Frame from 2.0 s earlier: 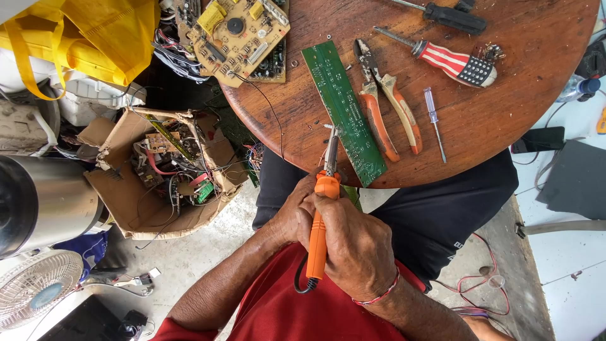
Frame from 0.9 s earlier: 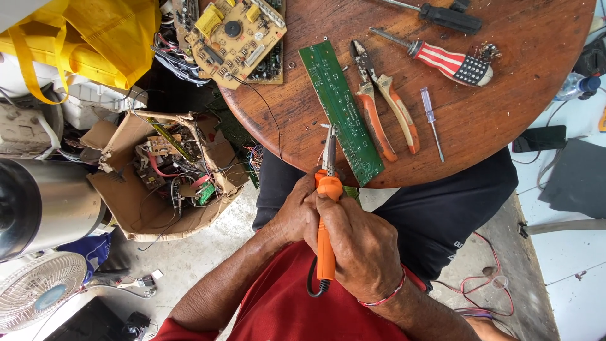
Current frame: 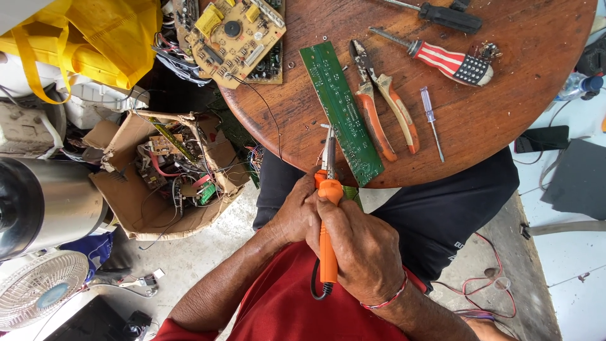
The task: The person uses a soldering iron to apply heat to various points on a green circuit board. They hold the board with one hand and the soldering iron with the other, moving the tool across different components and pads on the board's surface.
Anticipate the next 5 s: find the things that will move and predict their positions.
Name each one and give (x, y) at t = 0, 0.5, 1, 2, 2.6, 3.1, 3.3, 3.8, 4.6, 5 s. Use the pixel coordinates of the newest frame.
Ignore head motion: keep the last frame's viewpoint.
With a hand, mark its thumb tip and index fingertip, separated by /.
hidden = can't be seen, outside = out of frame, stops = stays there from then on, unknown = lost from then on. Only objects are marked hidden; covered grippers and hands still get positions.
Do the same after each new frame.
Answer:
orange soldering iron: (329, 206) (331, 206) (334, 206) (341, 208) (530, 86) (515, 74) stops
orange needle-nose pliers: (320, 174) (321, 174) (322, 173) (321, 174) (311, 173) (325, 178) (326, 181) (340, 184) (315, 187) (275, 169)
small silver electronic component: (325, 125) (324, 124) (324, 124) (321, 122) (304, 118) (323, 121) (327, 124) (352, 127) (394, 2) (362, 9)
left hand: (336, 192)/(333, 191) (331, 184)/(338, 178) (331, 182)/(333, 175) (330, 183)/(326, 183) (320, 187)/(324, 191) (335, 193)/(337, 185) (337, 197)/(335, 191) (354, 200)/(348, 213) (326, 202)/(338, 188) (292, 179)/(294, 162)
right hand: (311, 218)/(320, 200) (316, 220)/(321, 202) (316, 217)/(323, 199) (322, 221)/(330, 200) (498, 104)/(509, 88) (511, 124)/(503, 71) (524, 137)/(514, 83) (457, 145)/(457, 125) (404, 18)/outside (359, 168)/(366, 149)

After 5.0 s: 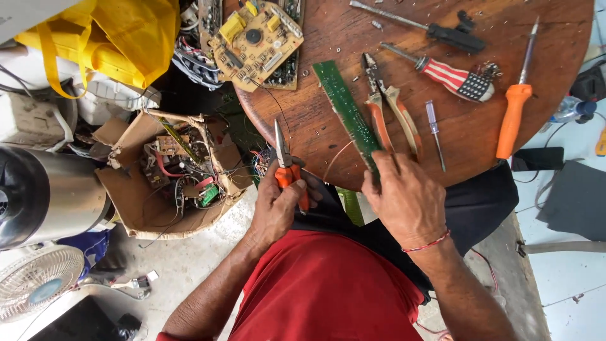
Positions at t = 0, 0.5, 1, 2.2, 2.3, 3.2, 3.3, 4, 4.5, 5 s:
long green circuit board: (348, 116) (375, 119) (368, 118) (384, 126) (385, 126) (362, 114) (358, 108) (352, 70) (290, 60) (283, 55)
orange needle-nose pliers: (287, 170) (305, 147) (319, 136) (331, 147) (330, 144) (302, 133) (296, 126) (271, 98) (227, 100) (230, 102)
left hand: (303, 181)/(305, 165) (340, 160)/(328, 134) (363, 156)/(342, 128) (360, 157)/(354, 158) (358, 152)/(353, 155) (339, 140)/(319, 148) (335, 133)/(316, 133) (317, 105)/(286, 91) (275, 101)/(243, 91) (276, 96)/(249, 84)
right hand: (367, 174)/(375, 156) (424, 183)/(415, 169) (414, 188)/(407, 172) (446, 196)/(437, 174) (448, 198)/(438, 176) (437, 205)/(428, 178) (424, 213)/(418, 172) (345, 175)/(354, 144) (378, 187)/(368, 177) (405, 203)/(392, 188)

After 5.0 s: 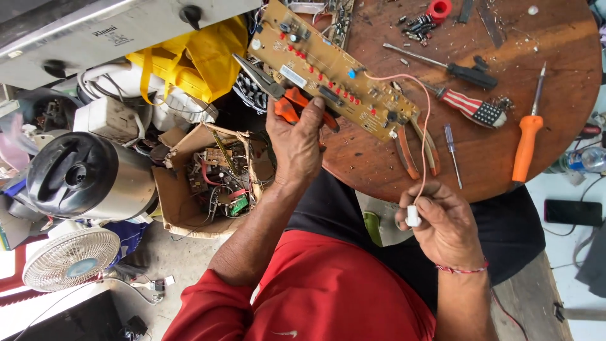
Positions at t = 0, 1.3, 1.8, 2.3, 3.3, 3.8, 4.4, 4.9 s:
long green circuit board: (329, 72) (386, 140) (368, 154) (363, 156) (405, 164) (399, 166) (394, 159) (375, 163)
orange needle-nose pliers: (286, 97) (331, 107) (328, 108) (324, 112) (357, 114) (356, 106) stops
left hand: (320, 94)/(301, 88) (346, 115)/(347, 108) (352, 118)/(346, 99) (338, 119)/(338, 104) (358, 132)/(351, 125) (345, 150)/(346, 142) (352, 145)/(356, 140) (339, 137)/(344, 132)
right hand: (420, 202)/(410, 189) (405, 215)/(398, 207) (391, 219)/(395, 206) (385, 220)/(391, 204) (450, 220)/(453, 214) (446, 207)/(447, 205) (429, 205)/(427, 206) (396, 221)/(399, 217)

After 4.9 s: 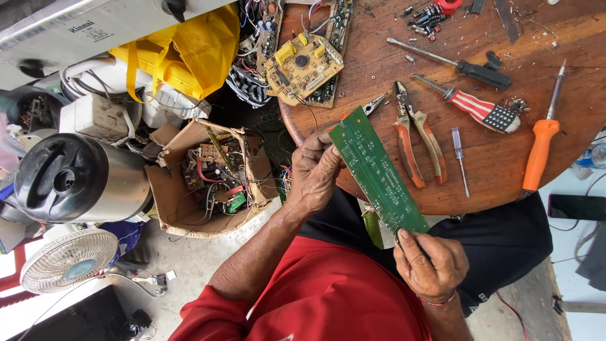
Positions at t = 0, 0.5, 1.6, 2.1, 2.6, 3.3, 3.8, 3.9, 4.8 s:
long green circuit board: (378, 173) (378, 174) (377, 178) (369, 191) (353, 200) (351, 225) (352, 226) (352, 227) (338, 230)
orange soldering iron: (546, 129) (546, 129) (546, 129) (546, 129) (546, 129) (555, 129) (479, 255) (461, 262) (417, 262)
left hand: (339, 146)/(344, 140) (338, 145)/(348, 132) (338, 144)/(347, 135) (347, 145)/(354, 119) (348, 155)/(360, 139) (357, 173)/(388, 176) (365, 172)/(385, 175) (364, 187)/(370, 181) (348, 182)/(371, 174)
right hand: (399, 234)/(403, 230) (398, 239)/(405, 236) (393, 241)/(403, 239) (356, 257)/(371, 250) (387, 272)/(394, 248) (560, 176)/(534, 145) (486, 311)/(504, 288) (468, 306)/(481, 289) (418, 294)/(437, 273)

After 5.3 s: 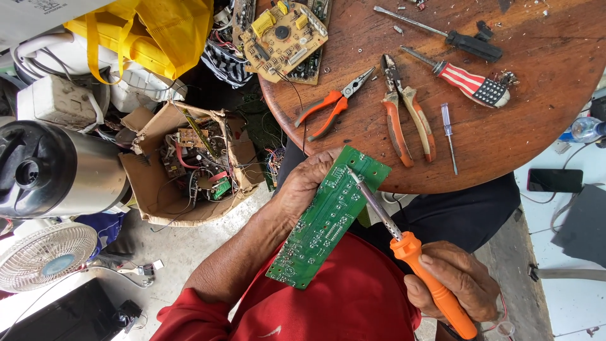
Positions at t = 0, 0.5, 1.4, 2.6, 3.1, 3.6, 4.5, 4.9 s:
long green circuit board: (328, 216) (327, 219) (329, 221) (323, 223) (323, 224) (327, 224) (341, 226) (341, 226)
orange soldering iron: (406, 247) (409, 250) (422, 252) (436, 262) (435, 265) (429, 269) (401, 268) (402, 270)
left hand: (339, 166)/(364, 156) (340, 168)/(366, 164) (350, 173)/(372, 175) (349, 176)/(360, 186) (354, 180)/(357, 186) (350, 176)/(365, 181) (343, 170)/(365, 162) (347, 168)/(367, 167)
right hand: (407, 276)/(427, 257) (410, 281)/(429, 258) (429, 282)/(443, 259) (447, 292)/(462, 268) (444, 296)/(458, 272) (430, 302)/(449, 279) (388, 290)/(403, 281) (390, 294)/(407, 286)

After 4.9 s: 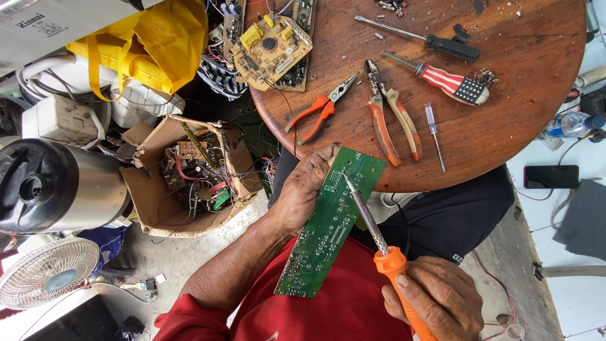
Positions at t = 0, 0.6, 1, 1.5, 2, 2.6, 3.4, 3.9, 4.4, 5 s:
left hand: (332, 165)/(354, 164) (327, 168)/(353, 161) (331, 169)/(353, 166) (337, 165)/(351, 169) (330, 169)/(354, 165) (331, 169)/(353, 169) (325, 165)/(346, 166) (327, 167)/(350, 167) (331, 168)/(349, 168) (330, 166)/(342, 178)

